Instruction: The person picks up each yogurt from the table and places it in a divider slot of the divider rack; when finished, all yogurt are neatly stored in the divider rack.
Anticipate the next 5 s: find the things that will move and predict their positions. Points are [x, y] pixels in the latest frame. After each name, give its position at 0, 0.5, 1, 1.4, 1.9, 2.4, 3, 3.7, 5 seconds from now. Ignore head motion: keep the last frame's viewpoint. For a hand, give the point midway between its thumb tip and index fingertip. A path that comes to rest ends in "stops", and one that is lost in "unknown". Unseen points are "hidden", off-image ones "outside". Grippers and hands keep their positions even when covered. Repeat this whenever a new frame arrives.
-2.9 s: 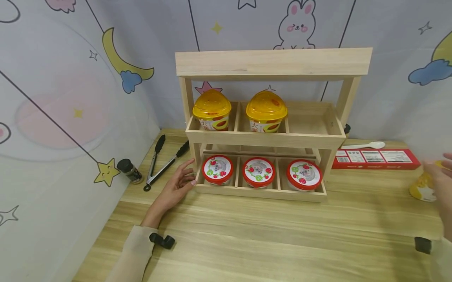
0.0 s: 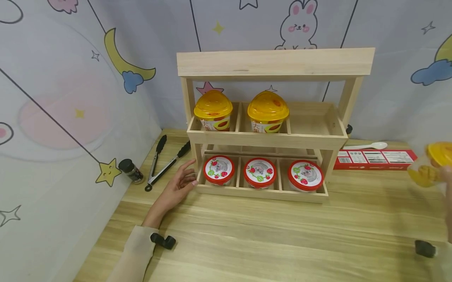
yogurt cup with yellow lid: hidden hidden [423, 146] [417, 143] [411, 138] [404, 131] [389, 122] [361, 111] [328, 114]

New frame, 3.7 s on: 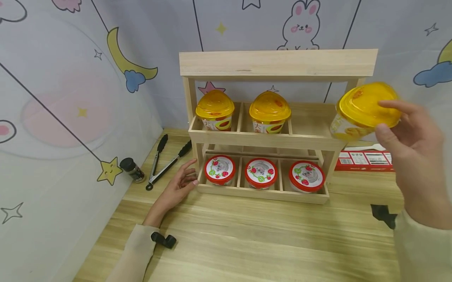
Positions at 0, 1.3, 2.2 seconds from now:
yogurt cup with yellow lid: [364, 112] [330, 115] hidden
right hand: [371, 114] [333, 113] unknown

